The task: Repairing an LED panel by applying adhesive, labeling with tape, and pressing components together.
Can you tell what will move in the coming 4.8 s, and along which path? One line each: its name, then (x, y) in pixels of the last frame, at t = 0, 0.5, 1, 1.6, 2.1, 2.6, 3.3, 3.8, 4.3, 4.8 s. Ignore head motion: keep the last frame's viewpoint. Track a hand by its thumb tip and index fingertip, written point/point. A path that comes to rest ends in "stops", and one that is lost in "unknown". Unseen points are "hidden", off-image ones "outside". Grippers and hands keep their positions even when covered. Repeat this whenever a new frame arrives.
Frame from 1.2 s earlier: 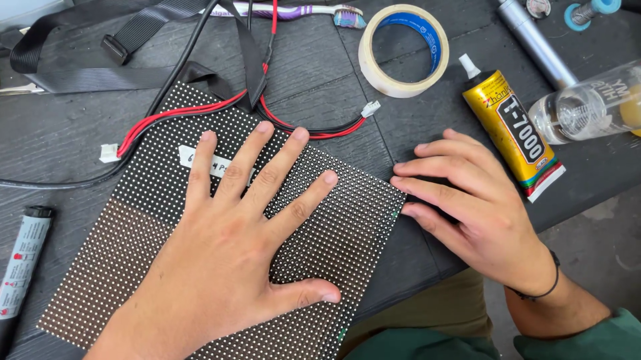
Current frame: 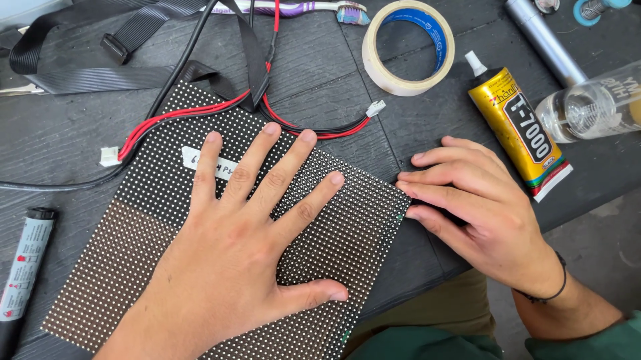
right hand: (407, 209)/(401, 188) (410, 214)/(400, 187) (407, 214)/(401, 191) (410, 219)/(403, 190) (407, 222)/(401, 190) stops

